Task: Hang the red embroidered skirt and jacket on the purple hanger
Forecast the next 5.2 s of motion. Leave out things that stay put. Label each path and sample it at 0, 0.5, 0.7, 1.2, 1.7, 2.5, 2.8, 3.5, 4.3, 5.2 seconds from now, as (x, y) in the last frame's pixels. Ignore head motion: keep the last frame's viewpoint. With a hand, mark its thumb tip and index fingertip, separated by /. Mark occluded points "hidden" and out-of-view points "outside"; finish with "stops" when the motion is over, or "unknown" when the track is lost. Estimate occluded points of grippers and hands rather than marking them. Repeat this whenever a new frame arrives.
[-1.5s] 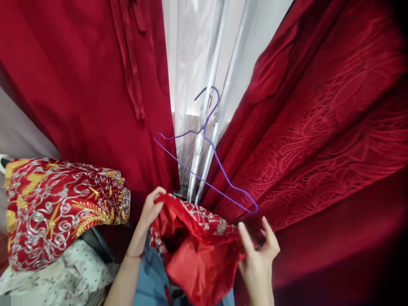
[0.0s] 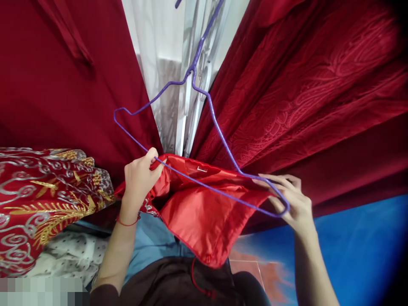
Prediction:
red embroidered skirt: (204, 206) (205, 197) (210, 193) (211, 198) (192, 183) (181, 190) (172, 182) (163, 168) (167, 175) (179, 169)
purple wire hanger: (194, 119) (193, 119) (197, 117) (191, 117) (184, 108) (178, 107) (180, 103) (181, 109) (180, 106) (187, 105)
left hand: (159, 161)/(156, 160) (162, 165)/(159, 159) (170, 165)/(167, 162) (168, 167)/(164, 164) (166, 163)/(162, 156) (121, 170)/(121, 179) (101, 123)/(98, 129) (71, 93)/(66, 100) (94, 91)/(81, 99) (124, 84)/(116, 95)
right hand: (265, 194)/(259, 191) (274, 177)/(277, 179) (276, 162)/(274, 162) (266, 147)/(259, 148) (210, 123)/(208, 120) (209, 120)/(203, 110) (209, 123)/(202, 120) (209, 128)/(209, 115) (200, 119)/(204, 145) (207, 121)/(214, 140)

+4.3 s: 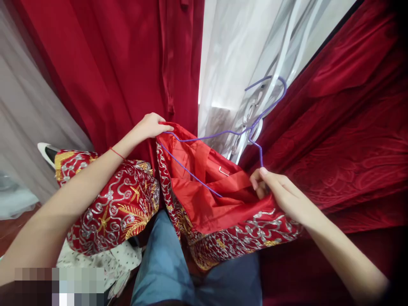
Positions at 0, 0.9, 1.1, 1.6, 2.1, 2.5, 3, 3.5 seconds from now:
red embroidered skirt: (214, 208) (230, 207) (228, 207) (225, 213) (228, 210) (224, 202) (215, 201) (221, 204)
purple wire hanger: (236, 149) (245, 150) (243, 148) (244, 151) (243, 145) (245, 142) (244, 146) (247, 147)
left hand: (172, 129)/(164, 133) (198, 130)/(190, 135) (173, 144)/(170, 140) (174, 143)/(170, 138) (189, 133)/(188, 129) (183, 128)/(190, 128) (187, 144)/(182, 143) (197, 139)/(190, 144)
right hand: (259, 166)/(257, 189) (266, 169)/(270, 188) (261, 167)/(266, 185) (264, 172)/(265, 185) (262, 168)/(259, 177) (260, 165)/(261, 175) (261, 212)/(255, 191) (239, 190)/(232, 193)

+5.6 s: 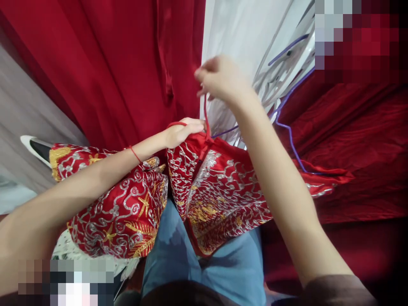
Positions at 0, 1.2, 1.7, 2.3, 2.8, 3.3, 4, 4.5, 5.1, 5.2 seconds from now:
red embroidered skirt: (226, 191) (234, 191) (237, 189) (238, 189) (238, 186) stops
left hand: (210, 125)/(207, 141) (213, 144)/(212, 141) (213, 145)/(212, 141) (213, 142)/(211, 140) (213, 142)/(211, 139) (213, 141)/(210, 139) (213, 141)/(212, 139) (213, 142)/(211, 139) (186, 197)/(177, 181) (189, 226)/(188, 209)
right hand: (193, 67)/(194, 82) (191, 180)/(189, 185) (190, 181)/(190, 182) (191, 186)/(192, 187) (191, 185)/(190, 185) (191, 184)/(190, 183) (191, 185)/(190, 185) (193, 184)/(192, 183) (195, 189)/(191, 194) (193, 191)/(189, 199)

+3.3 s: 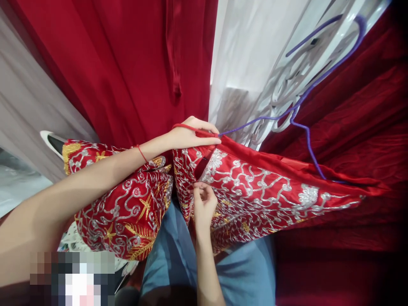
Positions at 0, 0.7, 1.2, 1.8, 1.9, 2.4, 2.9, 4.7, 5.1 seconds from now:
left hand: (219, 142)/(217, 139) (219, 142)/(218, 139) (219, 142)/(217, 140) (187, 199)/(179, 182) (189, 230)/(189, 212) (199, 174)/(195, 169) (177, 167)/(184, 174) unknown
right hand: (195, 185)/(193, 185) (194, 187)/(193, 186) (196, 186)/(196, 185) (198, 192)/(193, 196) (195, 193)/(191, 201) (202, 186)/(199, 188) (197, 169)/(196, 171) (212, 156)/(205, 159) (213, 150)/(205, 155)

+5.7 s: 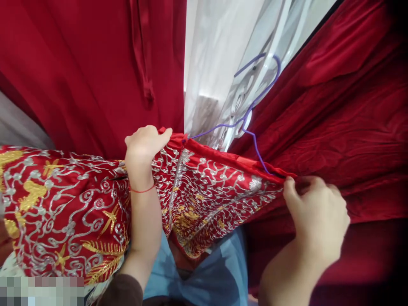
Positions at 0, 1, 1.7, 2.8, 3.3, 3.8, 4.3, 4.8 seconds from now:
red embroidered skirt: (210, 191) (216, 192) (211, 202) (218, 185) (219, 186) (222, 187) (222, 189) (209, 192)
left hand: (173, 128)/(162, 135) (158, 120)/(156, 139) (162, 135)/(159, 132) (173, 186)/(178, 179) (179, 153)/(181, 157) (174, 159)/(170, 164) (178, 174)/(175, 176) (171, 171)/(169, 187)
right hand: (287, 176)/(295, 178) (307, 156)/(305, 171) (277, 166)/(279, 162) (188, 198)/(186, 200) (183, 205)/(175, 207) (179, 193)/(172, 192) (176, 165)/(177, 163) (201, 146)/(201, 136)

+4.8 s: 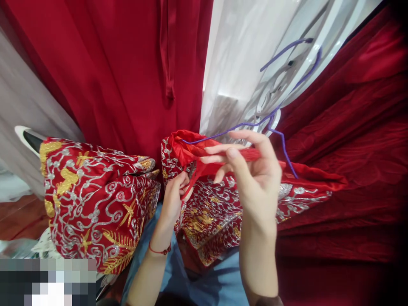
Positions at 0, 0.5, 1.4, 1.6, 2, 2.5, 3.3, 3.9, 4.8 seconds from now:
red embroidered skirt: (229, 197) (240, 196) (240, 198) (239, 196) (242, 195) (246, 196) (244, 192) (245, 193) (239, 198)
left hand: (188, 171)/(185, 187) (184, 176)/(178, 192) (181, 177)/(190, 170) (181, 174)/(188, 170) (184, 175)/(191, 174) (187, 174)/(180, 162) (187, 154)/(190, 158) (201, 144)/(198, 144) (188, 158)/(194, 161)
right hand: (227, 148)/(226, 137) (186, 169)/(187, 170) (186, 199)/(184, 204) (192, 191)/(189, 177) (195, 178)/(184, 172) (219, 168)/(214, 179) (215, 185)/(213, 170) (204, 151)/(198, 148) (222, 147)/(215, 159)

